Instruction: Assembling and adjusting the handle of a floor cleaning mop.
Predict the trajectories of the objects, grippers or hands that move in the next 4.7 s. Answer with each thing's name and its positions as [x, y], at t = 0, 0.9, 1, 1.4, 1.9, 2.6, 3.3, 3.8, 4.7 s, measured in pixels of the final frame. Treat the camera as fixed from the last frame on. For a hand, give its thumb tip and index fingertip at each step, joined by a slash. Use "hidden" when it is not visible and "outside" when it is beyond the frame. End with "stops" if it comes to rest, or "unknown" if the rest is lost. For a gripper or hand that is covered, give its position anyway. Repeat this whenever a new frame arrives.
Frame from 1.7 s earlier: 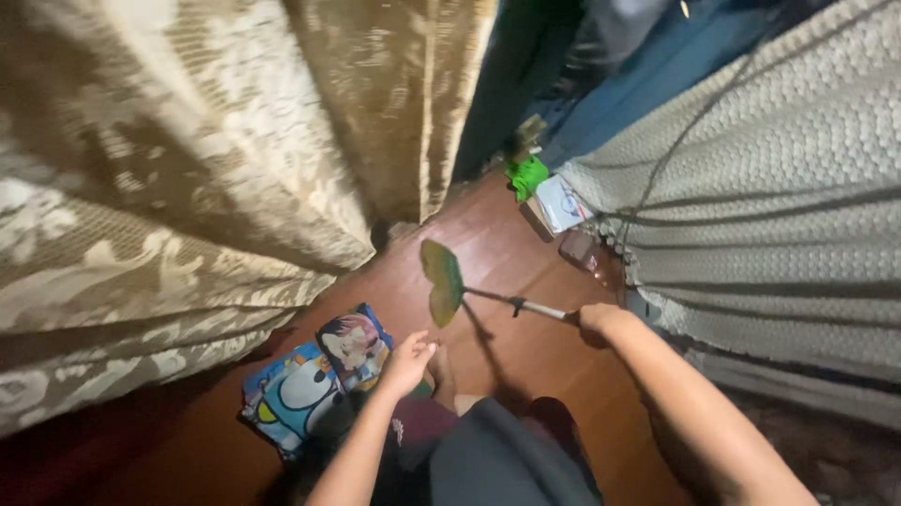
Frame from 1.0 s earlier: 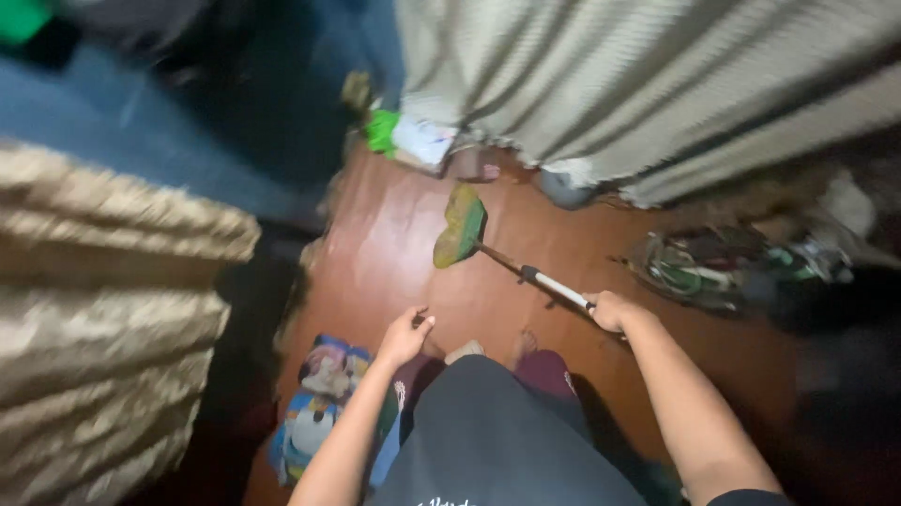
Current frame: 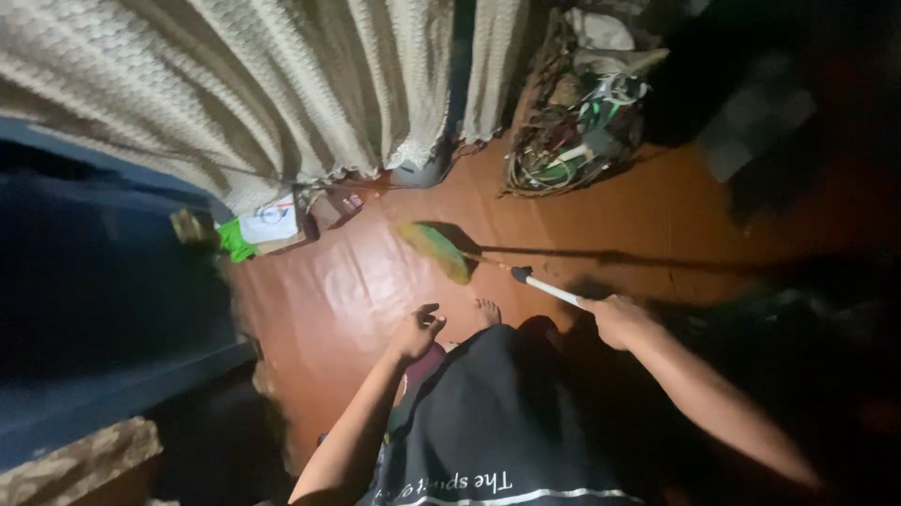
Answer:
green-headed broom with white handle: [522, 275] [445, 317] [429, 312] [366, 315] [295, 341] [272, 368] [291, 382] [283, 447] [331, 476]
left hand: [442, 317]/[434, 304] [359, 362]/[355, 348] [353, 365]/[348, 351] [324, 383]/[320, 371] [289, 439]/[286, 427] [285, 438]/[285, 428] [338, 422]/[338, 417] [391, 425]/[391, 419] [413, 478]/[400, 469]
right hand: [609, 306]/[577, 292] [544, 375]/[519, 355] [519, 368]/[495, 348] [462, 367]/[441, 345] [381, 366]/[362, 347] [356, 364]/[332, 356] [358, 333]/[340, 339] [338, 390]/[325, 395] [413, 458]/[403, 452]

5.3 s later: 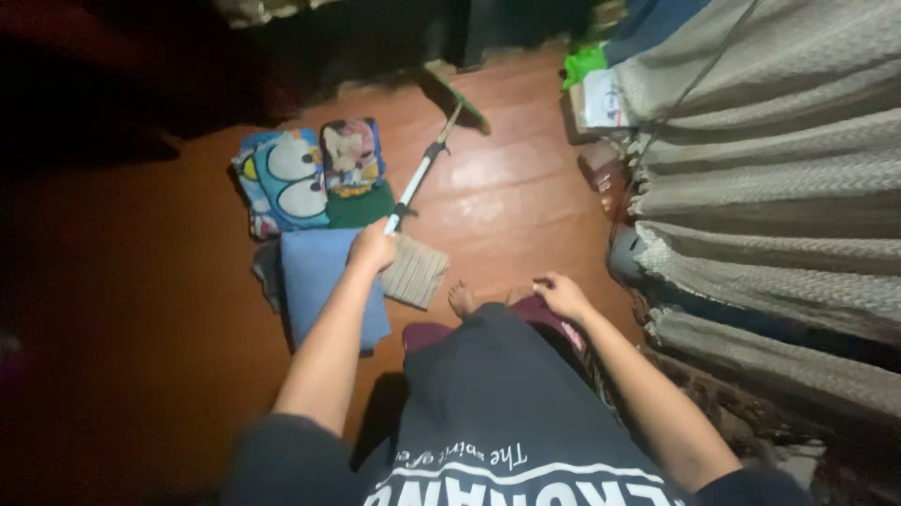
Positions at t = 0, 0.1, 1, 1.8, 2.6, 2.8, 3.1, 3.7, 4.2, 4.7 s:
green-headed broom with white handle: [434, 150] [443, 167] [498, 290] [570, 359] [552, 389] [522, 406] [514, 419] [522, 485] [510, 493] outside
left hand: [393, 232]/[392, 229] [391, 247]/[392, 237] [402, 365]/[403, 341] [472, 390]/[474, 371] [466, 410]/[471, 394] [422, 421]/[430, 404] [412, 431]/[421, 414] outside/[443, 487] outside outside
right hand: [538, 287]/[538, 278] [548, 301]/[547, 295] [571, 395]/[572, 386] [572, 458]/[568, 451] [524, 498]/[519, 495] outside [499, 505]/[504, 495] [449, 492]/[444, 475] [449, 500]/[454, 480] outside

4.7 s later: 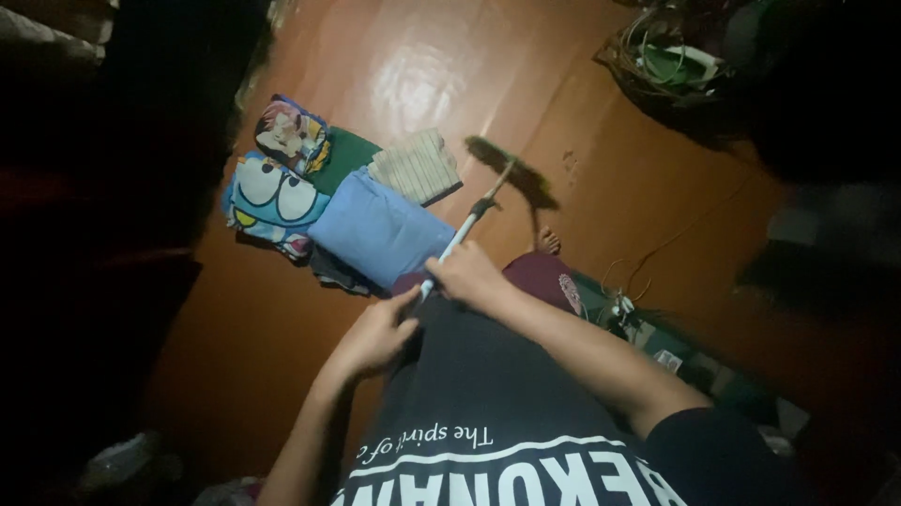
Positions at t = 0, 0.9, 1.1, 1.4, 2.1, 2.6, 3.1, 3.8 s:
green-headed broom with white handle: [481, 208] [606, 209] [628, 195] [645, 173] [630, 173] [615, 125] [594, 61] outside
left hand: [415, 322]/[419, 286] [534, 266]/[534, 255] [552, 256]/[561, 241] [562, 268]/[574, 239] [580, 291]/[583, 256] [590, 250]/[584, 221] [579, 147]/[574, 144] [461, 50]/[469, 54]
right hand: [441, 282]/[443, 271] [545, 243]/[554, 237] [571, 231]/[574, 229] [579, 237]/[582, 232] [591, 254]/[586, 241] [575, 219]/[578, 190] [630, 160]/[627, 134] outside

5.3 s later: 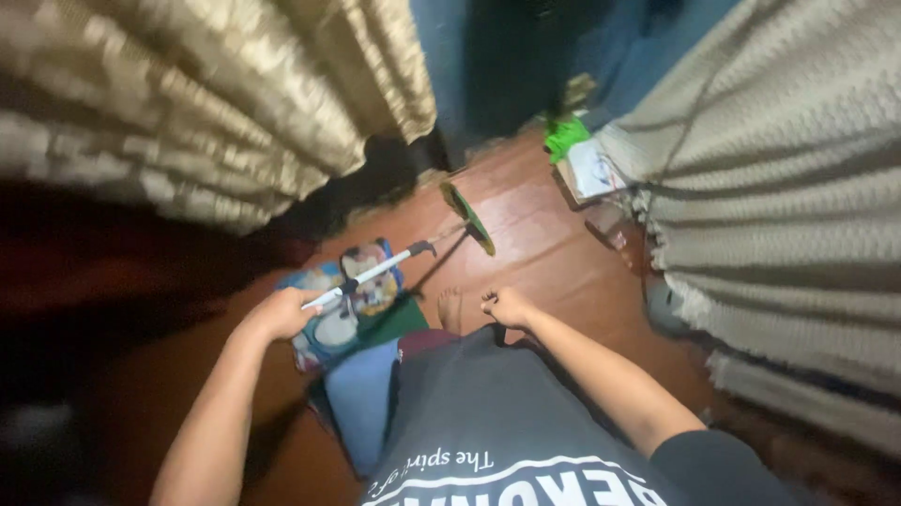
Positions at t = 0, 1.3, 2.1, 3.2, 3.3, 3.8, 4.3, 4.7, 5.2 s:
green-headed broom with white handle: [418, 249] [568, 337] [636, 504] [478, 273] [454, 258] [359, 222] [354, 191] [399, 197] [498, 330]
left hand: [320, 308]/[329, 293] [505, 266]/[513, 264] [549, 426]/[550, 421] [387, 341]/[388, 337] [383, 329]/[384, 329] [341, 287]/[350, 287] [303, 253]/[302, 256] [327, 230]/[325, 238] [407, 321]/[413, 314]
right hand: [482, 304]/[483, 299] [491, 394]/[496, 396] outside [548, 336]/[535, 312] [520, 318]/[510, 297] [365, 275]/[374, 262] [392, 245]/[390, 258] [488, 331]/[485, 332] [496, 411]/[491, 407]

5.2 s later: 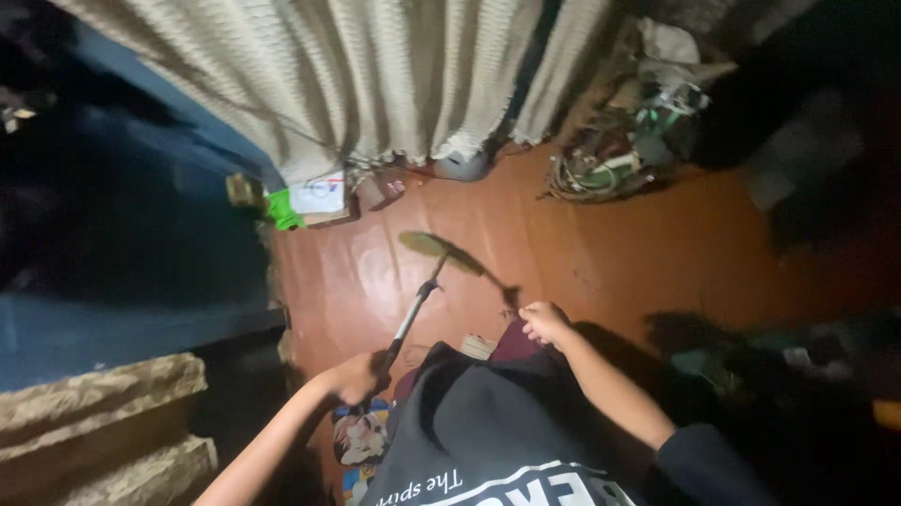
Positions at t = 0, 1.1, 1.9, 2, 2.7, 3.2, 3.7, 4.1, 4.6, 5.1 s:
green-headed broom with white handle: [425, 291] [628, 250] [414, 272] [392, 291] [347, 318] [331, 307] [371, 314] [372, 291] [439, 294] [508, 313]
left hand: [385, 384]/[381, 375] [531, 292]/[531, 294] [408, 376]/[420, 372] [386, 389]/[399, 383] [341, 406]/[356, 397] [323, 396]/[336, 388] [328, 387]/[341, 380] [341, 382]/[353, 378] [382, 347]/[391, 352] [427, 353]/[435, 357]
right hand: [521, 311]/[520, 314] [698, 332]/[684, 317] [499, 262]/[483, 248] [475, 274]/[458, 262] [426, 341]/[406, 319] [395, 340]/[383, 318] [442, 357]/[431, 332] [434, 347]/[425, 320] [477, 359]/[476, 334] [552, 389]/[549, 362]

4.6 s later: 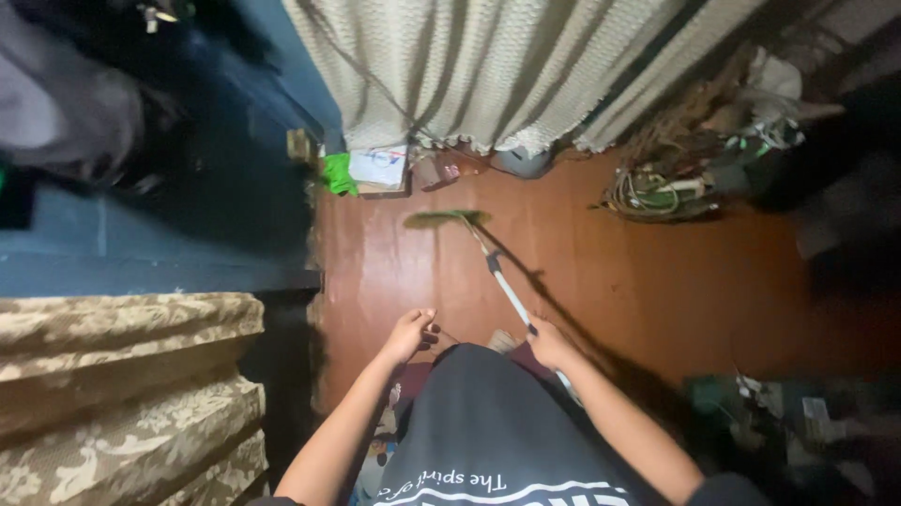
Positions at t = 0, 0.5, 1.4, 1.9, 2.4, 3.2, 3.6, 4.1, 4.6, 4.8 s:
green-headed broom with white handle: [493, 264] [555, 295] [602, 281] [580, 249] [545, 254] [565, 276] [588, 266] [550, 279] [507, 296] [468, 325]
left hand: [431, 311]/[437, 318] [478, 322]/[483, 328] [519, 325]/[520, 325] [576, 343]/[570, 324] [489, 332]/[488, 326] [492, 348]/[499, 340] [532, 315]/[532, 312] [490, 342]/[496, 331] [461, 383]/[463, 363] [434, 414]/[428, 392]
right hand: [528, 336]/[526, 310] [594, 377]/[592, 350] [622, 359]/[619, 335] [544, 318]/[551, 297] [609, 315]/[604, 316] [616, 314]/[616, 310] [609, 329]/[610, 325] [572, 323]/[572, 320] [534, 332]/[532, 327] [526, 339]/[526, 333]

